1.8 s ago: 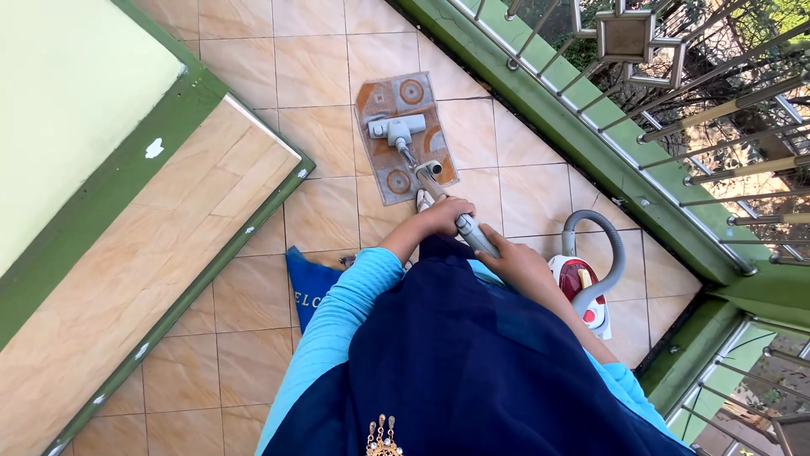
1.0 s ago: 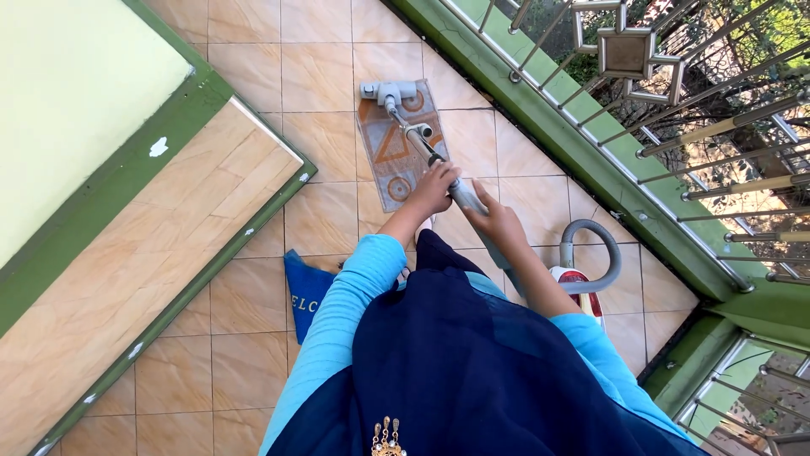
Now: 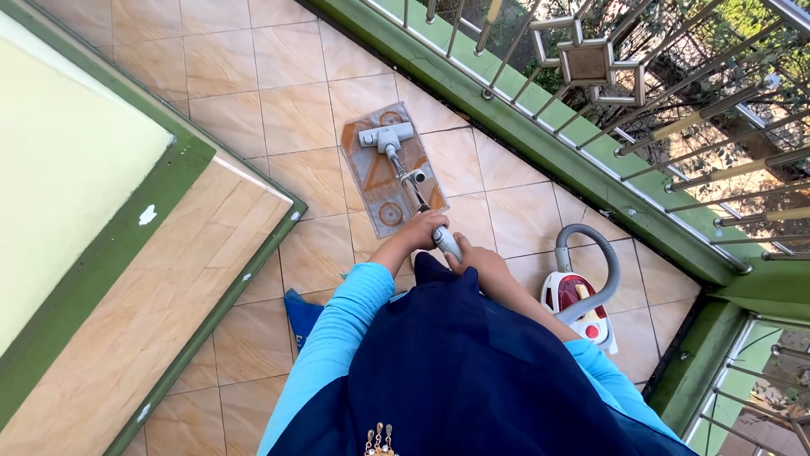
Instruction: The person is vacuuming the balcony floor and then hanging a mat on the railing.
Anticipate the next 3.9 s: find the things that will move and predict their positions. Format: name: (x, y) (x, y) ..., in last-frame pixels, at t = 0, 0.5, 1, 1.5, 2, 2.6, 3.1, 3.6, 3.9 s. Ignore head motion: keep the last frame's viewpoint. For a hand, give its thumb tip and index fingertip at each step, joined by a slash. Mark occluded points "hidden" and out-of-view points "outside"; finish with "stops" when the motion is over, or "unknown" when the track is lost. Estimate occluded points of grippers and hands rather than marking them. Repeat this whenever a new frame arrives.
grey vacuum wand with floor head: (413, 189) (406, 165) (426, 212) (423, 184) (424, 170) (434, 209) (422, 167) (412, 148) (430, 188)
left hand: (440, 240)/(447, 228) (432, 198)/(437, 181) (456, 254)/(466, 241) (449, 231)/(459, 219) (452, 209)/(463, 196) (467, 252)/(482, 240) (446, 215)/(458, 201) (438, 193)/(446, 175) (472, 233)/(482, 213)
right hand: (448, 255)/(457, 232) (440, 212)/(451, 187) (471, 281)/(480, 243) (465, 258)/(477, 236) (468, 236)/(476, 202) (492, 277)/(494, 241) (463, 238)/(465, 203) (455, 217)/(458, 179) (503, 264)/(505, 227)

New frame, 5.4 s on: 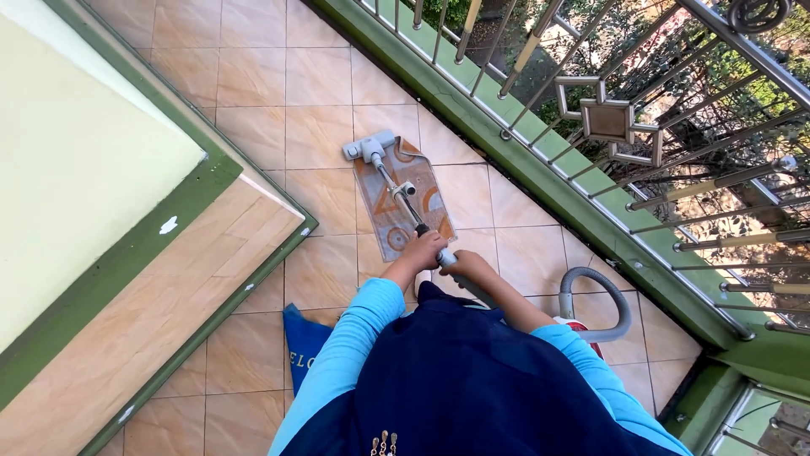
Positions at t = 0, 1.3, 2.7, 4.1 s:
grey vacuum wand with floor head: (402, 203) (415, 237) (425, 230) (434, 246)
left hand: (436, 266)/(444, 249) (448, 296)/(463, 287) (465, 287)/(481, 279) (466, 305)/(484, 296)
right hand: (441, 273)/(449, 269) (455, 308)/(465, 290) (478, 300)/(484, 278) (478, 318)/(484, 293)

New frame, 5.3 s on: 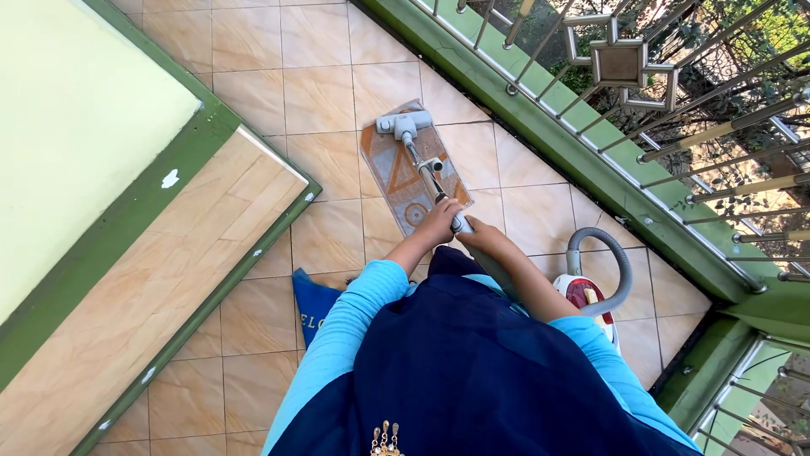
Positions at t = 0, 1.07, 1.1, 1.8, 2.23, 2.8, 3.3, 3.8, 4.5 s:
grey vacuum wand with floor head: (428, 177) (432, 212) (432, 211) (415, 178) (417, 160) (436, 189) (444, 209) (427, 164) (446, 189)
left hand: (452, 228)/(462, 205) (463, 260)/(475, 249) (460, 258)/(473, 247) (441, 232)/(452, 219) (446, 207)/(457, 191) (485, 243)/(498, 232) (476, 261)/(488, 250) (454, 212)/(459, 198) (491, 246)/(504, 230)
right hand: (457, 236)/(461, 221) (476, 273)/(473, 247) (474, 271)/(471, 245) (449, 250)/(445, 219) (459, 219)/(453, 192) (507, 260)/(504, 234) (493, 276)/(492, 252) (458, 228)/(457, 205) (513, 261)/(510, 235)

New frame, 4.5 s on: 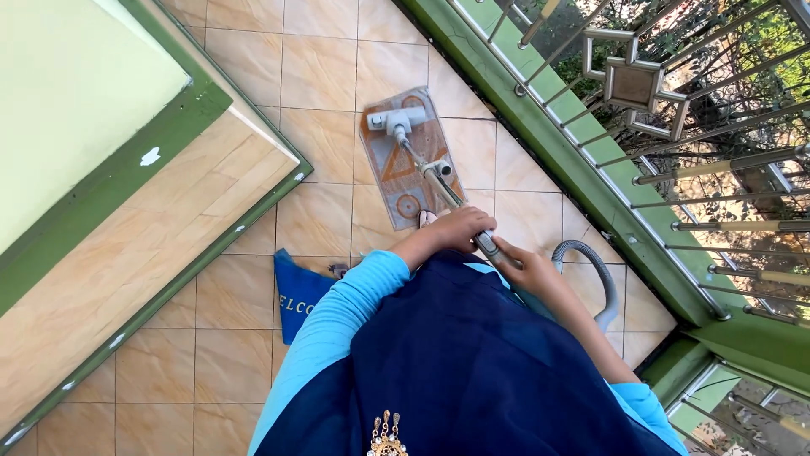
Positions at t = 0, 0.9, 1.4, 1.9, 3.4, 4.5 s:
grey vacuum wand with floor head: (438, 184) (409, 151) (428, 171) (400, 134) (449, 187) (453, 179)
left hand: (477, 245)/(492, 232) (438, 200)/(441, 187) (473, 220)/(485, 209) (434, 180)/(442, 166) (473, 251)/(493, 237) (460, 240)/(478, 230)
right hand: (497, 263)/(496, 237) (442, 218)/(438, 194) (496, 235)/(495, 212) (449, 196)/(449, 177) (491, 267)/(494, 244) (477, 256)/(479, 237)

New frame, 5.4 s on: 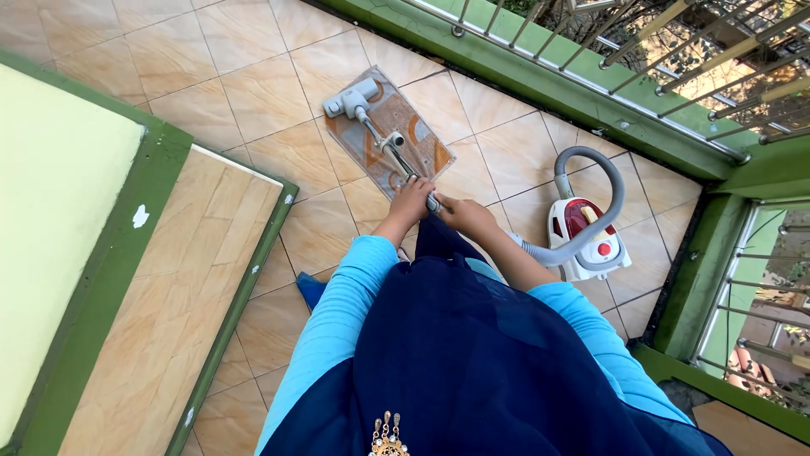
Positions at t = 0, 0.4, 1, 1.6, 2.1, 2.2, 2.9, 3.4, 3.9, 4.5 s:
grey vacuum wand with floor head: (394, 155) (413, 168) (477, 217) (504, 169) (529, 131) (533, 122) (532, 103) (534, 104) (528, 102) (567, 98)
left hand: (429, 202)/(434, 186) (466, 219)/(479, 202) (538, 277)/(567, 265) (572, 185)/(593, 170) (622, 119)/(634, 93) (628, 106)/(638, 77) (625, 84)/(637, 62) (645, 77)/(657, 55) (623, 93)/(626, 62) (567, 89)/(564, 69)
right hand: (440, 211)/(434, 195) (494, 230)/(489, 208) (585, 296)/(577, 271) (691, 228)/(731, 164) outside outside (798, 59)/outside (808, 37)/outside (787, 43)/(809, 33) (614, 66)/(639, 22)

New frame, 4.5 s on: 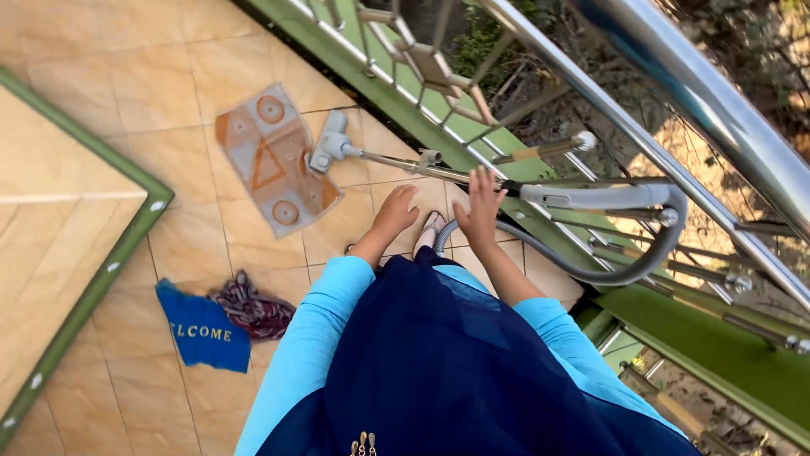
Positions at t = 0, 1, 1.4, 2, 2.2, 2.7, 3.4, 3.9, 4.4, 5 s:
grey and orange patterned mat: (276, 160) (276, 160) (276, 160) (270, 176) (237, 178) (205, 165) (284, 232) (263, 178) (257, 213) (241, 174)
left hand: (418, 207)/(417, 186) (313, 293)/(311, 293) (327, 257)/(315, 257) (300, 249)/(299, 255) (258, 243)/(253, 239) (172, 210)/(167, 208) (145, 187)/(143, 177) (122, 175)/(128, 161) (56, 151)/(79, 138) outside
right hand: (453, 201)/(473, 169) (373, 250)/(376, 243) (369, 219)/(381, 208) (328, 220)/(334, 222) (310, 183)/(315, 186) (281, 117)/(283, 115) (301, 122)/(304, 114) (352, 140)/(354, 135) (336, 193)/(333, 174) (392, 239)/(384, 219)

